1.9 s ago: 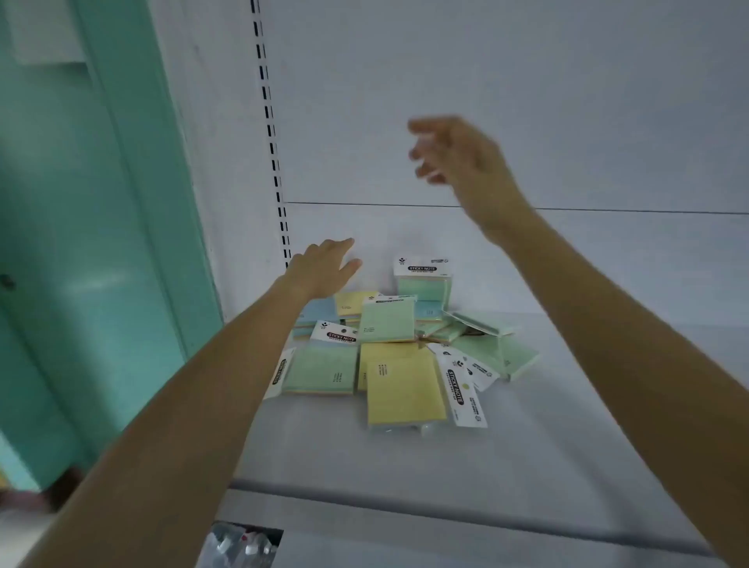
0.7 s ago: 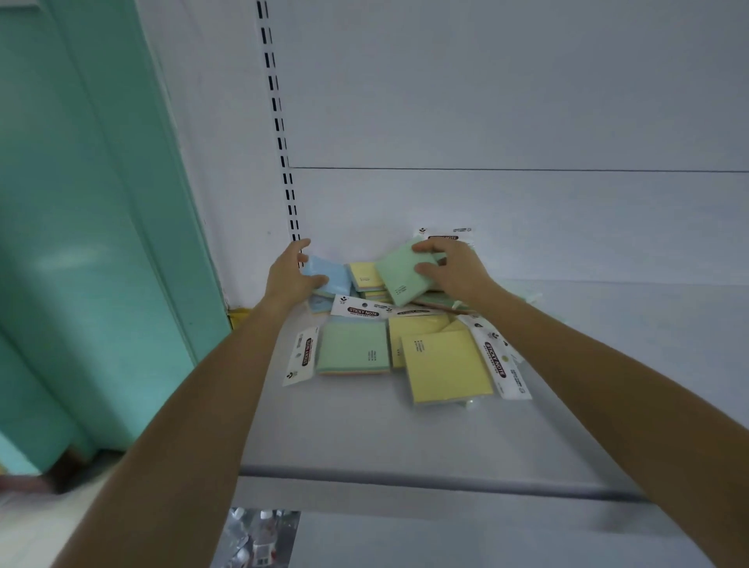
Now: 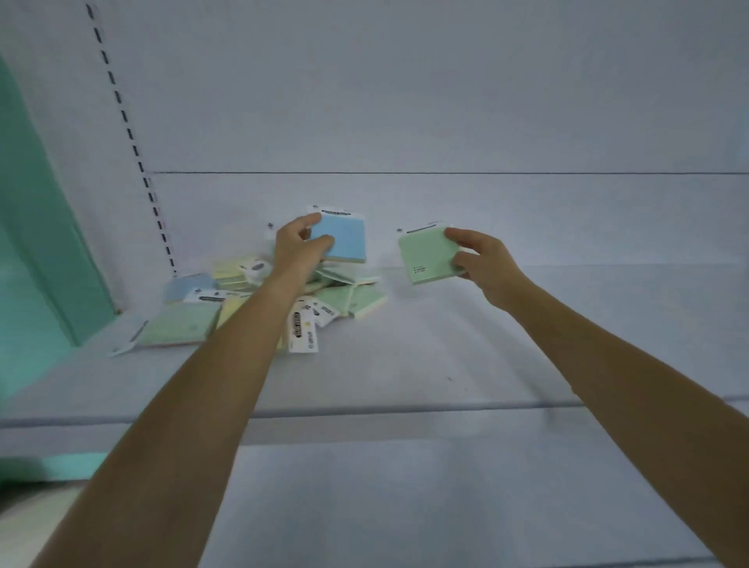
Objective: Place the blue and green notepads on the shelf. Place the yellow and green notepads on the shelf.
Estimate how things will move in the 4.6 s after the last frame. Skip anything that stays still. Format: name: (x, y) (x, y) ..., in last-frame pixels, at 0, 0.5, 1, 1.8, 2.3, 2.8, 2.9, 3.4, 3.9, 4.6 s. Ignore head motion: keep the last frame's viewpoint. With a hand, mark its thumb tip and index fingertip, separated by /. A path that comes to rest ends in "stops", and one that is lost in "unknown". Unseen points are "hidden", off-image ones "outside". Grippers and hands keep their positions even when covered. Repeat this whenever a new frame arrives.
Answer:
blue notepad: (341, 237) (622, 268) (705, 256) (719, 278) (720, 279) (708, 279) stops
green notepad: (428, 253) (711, 286) outside (748, 278) outside outside stops
left hand: (331, 240)/(321, 217) (605, 269)/(587, 248) (693, 259)/(673, 242) (710, 277)/(687, 273) (727, 284)/(694, 273) (709, 266)/(679, 253) (697, 259)/(660, 247) (533, 286)/(503, 264) (290, 296)/(268, 276) (219, 268)/(218, 257)
right hand: (457, 259)/(446, 234) outside/(742, 271) outside outside outside outside/(748, 262) outside/(728, 271) (601, 329)/(565, 302) (404, 298)/(383, 282) (338, 276)/(342, 266)

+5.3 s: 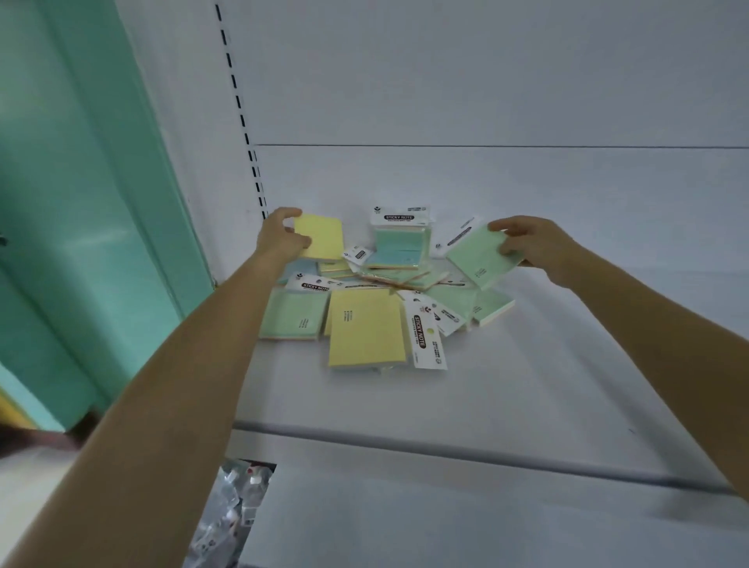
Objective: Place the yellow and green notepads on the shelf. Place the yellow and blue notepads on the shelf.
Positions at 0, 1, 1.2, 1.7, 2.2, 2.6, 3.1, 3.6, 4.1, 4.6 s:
yellow notepad: (318, 237) outside outside outside outside stops
green notepad: (483, 254) outside outside outside outside outside outside outside stops
left hand: (308, 243)/(300, 215) outside outside outside outside outside outside outside (720, 334)/(676, 307) (398, 272)/(382, 253)
right hand: (500, 247)/(486, 228) outside outside outside outside outside outside outside (738, 288)/(699, 257) (477, 253)/(459, 234)

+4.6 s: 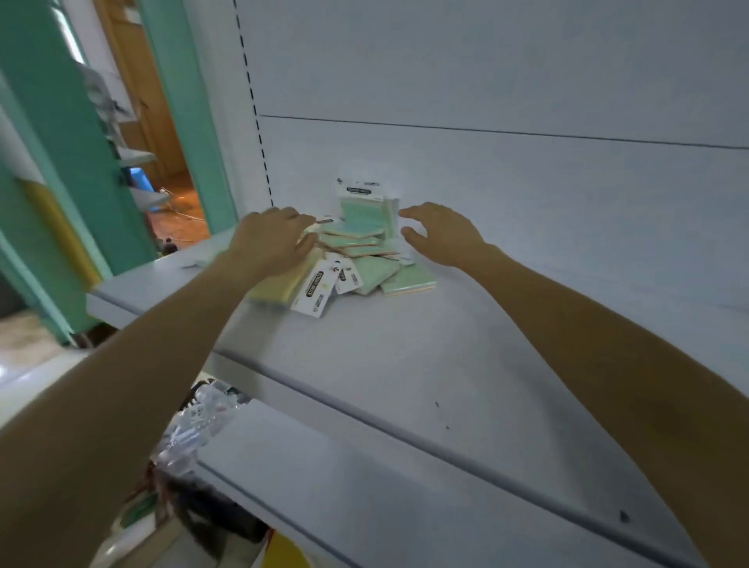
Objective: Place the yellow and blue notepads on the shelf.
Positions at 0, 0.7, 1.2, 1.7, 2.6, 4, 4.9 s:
yellow notepad: hidden (310, 222) (310, 221) (302, 186) outside outside outside
blue notepad: (357, 227) (332, 224) (338, 237) (383, 253) outside outside outside
left hand: (312, 230)/(312, 214) (290, 214)/(291, 209) (301, 221)/(306, 196) (284, 182)/(292, 156) outside outside outside
right hand: (404, 229)/(400, 211) (350, 233)/(360, 234) (354, 245)/(362, 243) (409, 253)/(390, 235) outside outside outside

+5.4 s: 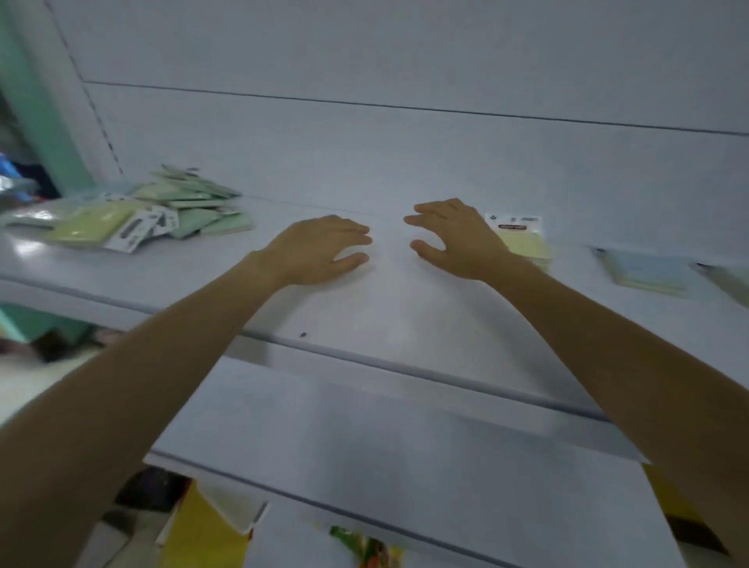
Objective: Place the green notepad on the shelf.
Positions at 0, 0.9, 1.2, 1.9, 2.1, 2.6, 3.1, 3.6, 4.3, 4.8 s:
green notepad: (203, 184) (203, 184) (207, 183) (186, 184) (182, 170) (188, 159) (291, 201) (481, 245) (644, 234) (707, 247)
green notepad: (228, 223) (228, 224) (234, 223) (259, 229) (258, 225) (274, 196) (377, 237) (626, 316) outside outside
left hand: (367, 252)/(372, 233) (170, 169)/(177, 153) (182, 181)/(194, 163) (164, 186)/(181, 180) (164, 163)/(177, 165) (169, 128)/(171, 117) (284, 178)/(297, 170) (459, 228)/(468, 216) (610, 217)/(614, 206) (645, 230)/(640, 216)
right hand: (414, 242)/(408, 217) (215, 229)/(228, 199) (213, 231)/(238, 201) (227, 234)/(272, 198) (231, 233)/(267, 198) (276, 196)/(284, 169) (380, 242)/(398, 214) (646, 325)/(662, 295) outside outside

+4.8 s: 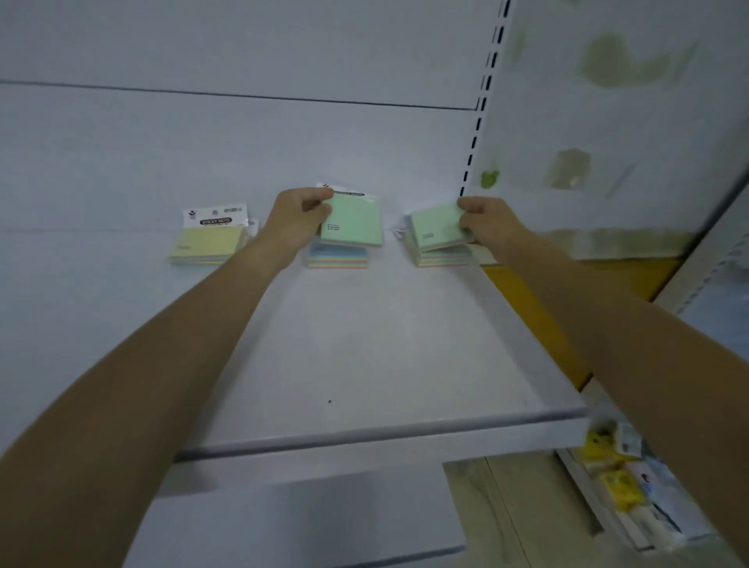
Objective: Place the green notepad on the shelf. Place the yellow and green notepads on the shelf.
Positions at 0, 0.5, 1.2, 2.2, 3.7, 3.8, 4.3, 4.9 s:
green notepad: (352, 219) (393, 211) (445, 230) (425, 235) stops
green notepad: (441, 227) (438, 237) (443, 249) hidden hidden hidden hidden hidden
left hand: (325, 206)/(327, 192) (365, 196)/(367, 183) (438, 228)/(420, 227) outside outside outside outside outside
right hand: (463, 223)/(460, 205) (458, 231)/(456, 213) (471, 261)/(486, 231) outside/(11, 340) outside outside outside outside

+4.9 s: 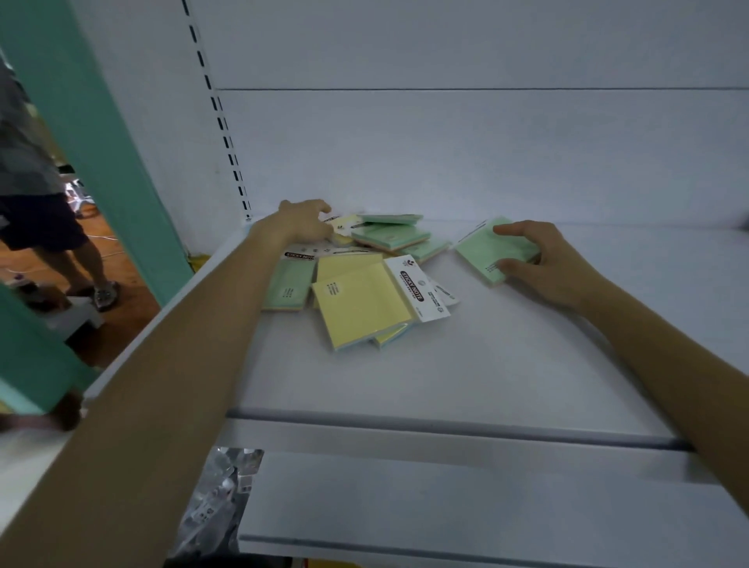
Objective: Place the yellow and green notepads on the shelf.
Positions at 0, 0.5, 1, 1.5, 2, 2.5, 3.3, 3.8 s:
green notepad: (496, 249) (494, 250) (496, 263) (631, 254) outside outside outside outside
yellow notepad: (342, 227) (351, 220) (340, 199) (440, 162) outside outside outside outside
left hand: (331, 226)/(328, 215) (348, 231)/(337, 232) (325, 200)/(322, 169) (417, 161)/(415, 122) outside outside outside outside
right hand: (498, 260)/(492, 225) (499, 261)/(492, 227) (519, 268)/(497, 248) (653, 264)/(633, 226) outside outside outside outside

